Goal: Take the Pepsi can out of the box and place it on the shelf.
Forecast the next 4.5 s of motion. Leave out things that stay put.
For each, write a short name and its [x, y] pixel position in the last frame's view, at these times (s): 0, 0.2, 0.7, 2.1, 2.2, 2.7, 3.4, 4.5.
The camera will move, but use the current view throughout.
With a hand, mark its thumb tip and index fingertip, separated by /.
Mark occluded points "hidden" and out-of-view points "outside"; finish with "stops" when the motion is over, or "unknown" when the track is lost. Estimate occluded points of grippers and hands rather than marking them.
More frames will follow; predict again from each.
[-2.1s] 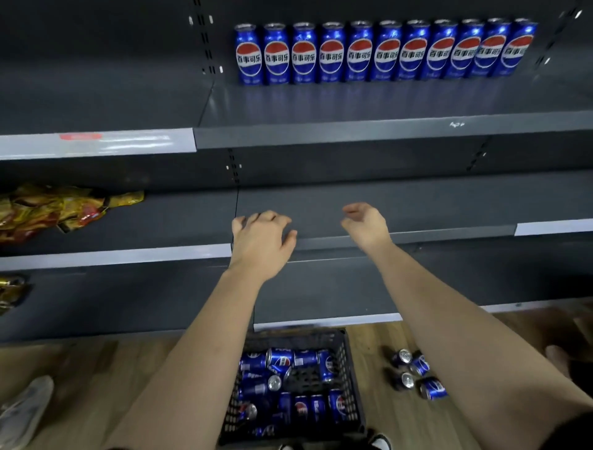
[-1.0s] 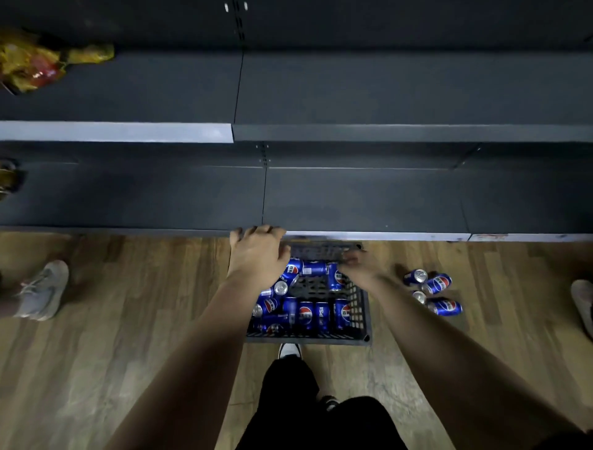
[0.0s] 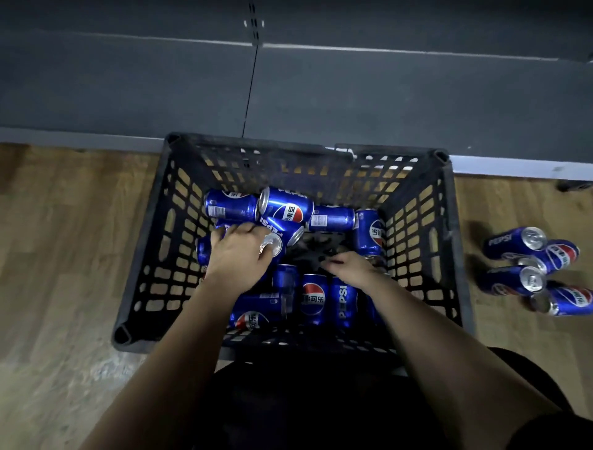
blue Pepsi can: [314, 299] [314, 299] [314, 297] [405, 144] hidden hidden hidden hidden
left hand: [271, 242]/[268, 228] [267, 247]/[267, 232] [271, 248]/[272, 234] [263, 129]/[278, 112] [268, 8]/[286, 7] unknown
right hand: [320, 264]/[323, 265] [311, 267]/[317, 272] [308, 289]/[321, 278] [347, 234]/[356, 197] [378, 172]/[383, 143] unknown

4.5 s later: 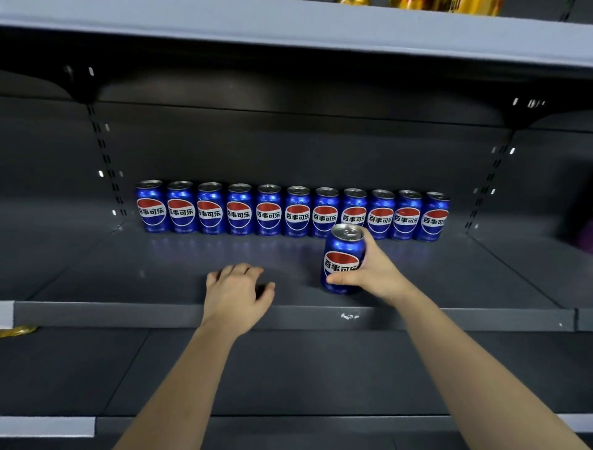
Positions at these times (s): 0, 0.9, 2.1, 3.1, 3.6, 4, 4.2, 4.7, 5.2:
blue Pepsi can: [343, 259] [153, 240] [142, 219] stops
left hand: [271, 281]/[262, 266] [94, 276]/[108, 272] [105, 274]/[107, 272] [94, 273]/[108, 274] [78, 307]/[88, 295] [57, 422]/[70, 382] outside/[72, 442] outside outside
right hand: [327, 284]/[341, 233] [140, 264]/[173, 236] [138, 245]/[166, 228] [140, 255]/[161, 232] [167, 290]/[182, 277] [155, 389]/[169, 369] outside/[199, 435] outside outside

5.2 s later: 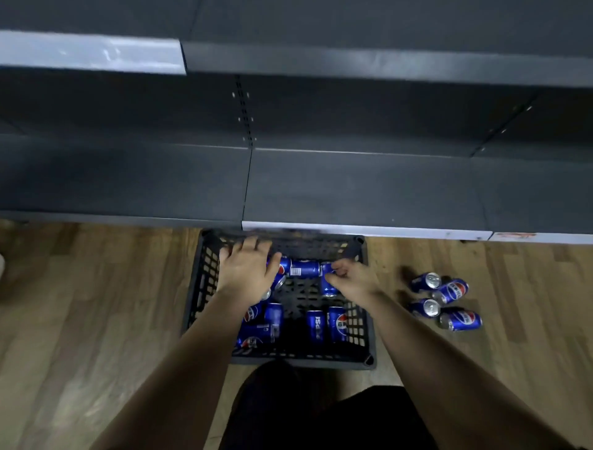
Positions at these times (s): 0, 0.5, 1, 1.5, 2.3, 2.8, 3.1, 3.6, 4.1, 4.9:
blue Pepsi can: [316, 327] [316, 327] [316, 327] [313, 331] [313, 328] [302, 306] [314, 281] outside hidden hidden
left hand: [276, 253]/[268, 243] [275, 287]/[271, 277] [274, 297]/[271, 292] [278, 299]/[274, 292] [277, 301]/[273, 298] [275, 284]/[272, 281] [276, 259]/[271, 259] outside unknown
right hand: [326, 277]/[330, 269] [314, 303]/[319, 299] [309, 316]/[315, 313] [306, 318]/[316, 312] [308, 332]/[311, 311] [299, 307]/[304, 289] [309, 282]/[321, 255] outside unknown

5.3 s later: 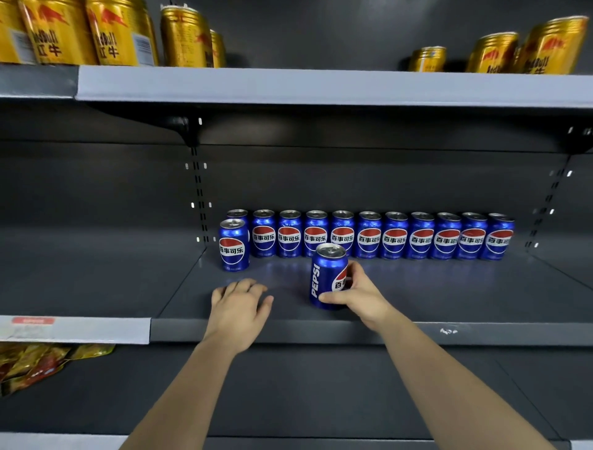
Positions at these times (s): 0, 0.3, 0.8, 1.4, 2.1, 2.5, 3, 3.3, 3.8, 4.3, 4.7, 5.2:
blue Pepsi can: [329, 276] [325, 275] [292, 260] [265, 247] stops
left hand: [269, 295]/[267, 285] [261, 288]/[260, 281] [257, 292]/[257, 288] [255, 294]/[254, 299] [255, 296]/[252, 304] [255, 295]/[253, 301] [259, 292]/[256, 280] [250, 335]/[250, 310] outside/[223, 424] outside outside outside
right hand: [319, 303]/[330, 269] [325, 305]/[324, 275] [283, 284]/[300, 260] [257, 264]/[280, 256] [264, 263]/[278, 257] [264, 268]/[277, 262] [271, 285]/[283, 262] [287, 319]/[301, 293] outside/[326, 433] outside outside outside

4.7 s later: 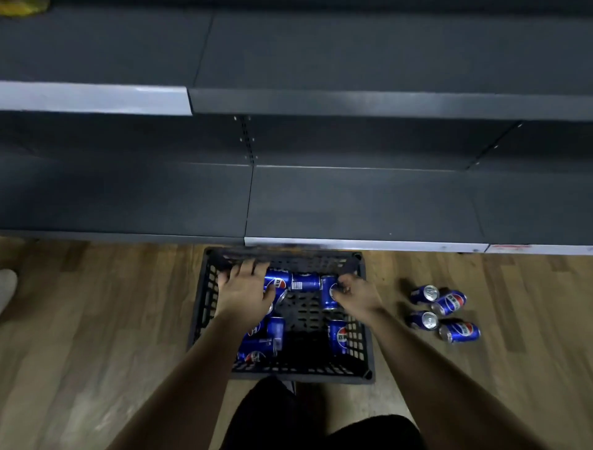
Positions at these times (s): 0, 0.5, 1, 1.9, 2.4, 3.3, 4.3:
blue Pepsi can: [329, 292] [329, 292] [329, 294] [329, 294] [327, 300] [414, 152] hidden
left hand: [273, 280]/[267, 257] [274, 299]/[272, 285] [281, 304]/[280, 290] [282, 306]/[283, 294] [283, 298]/[285, 283] [296, 130]/[306, 70] unknown
right hand: [333, 291]/[337, 282] [321, 300]/[332, 293] [325, 301]/[335, 299] [321, 303]/[339, 303] [324, 303]/[340, 303] [412, 145]/[435, 126] unknown

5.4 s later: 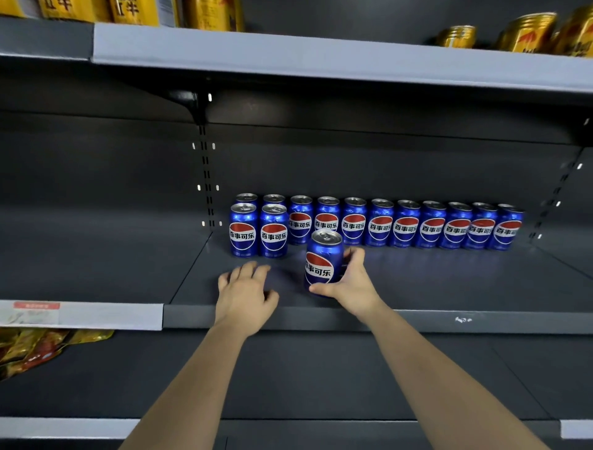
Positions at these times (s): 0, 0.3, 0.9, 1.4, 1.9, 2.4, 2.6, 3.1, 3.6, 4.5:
blue Pepsi can: [323, 263] [323, 257] [315, 248] [308, 235] stops
left hand: [273, 286]/[269, 264] [272, 287]/[269, 269] [275, 284]/[270, 276] [275, 284]/[270, 276] [275, 284]/[270, 275] [276, 284]/[270, 276] [278, 284]/[272, 278] [281, 296]/[272, 278] [252, 394]/[251, 360] outside
right hand: [310, 289]/[339, 259] [311, 282]/[333, 250] [304, 273]/[324, 252] [303, 256]/[320, 249] [308, 256]/[320, 246] [307, 254]/[319, 252] [309, 261]/[318, 252] [328, 279]/[328, 266] [328, 373]/[330, 341] outside

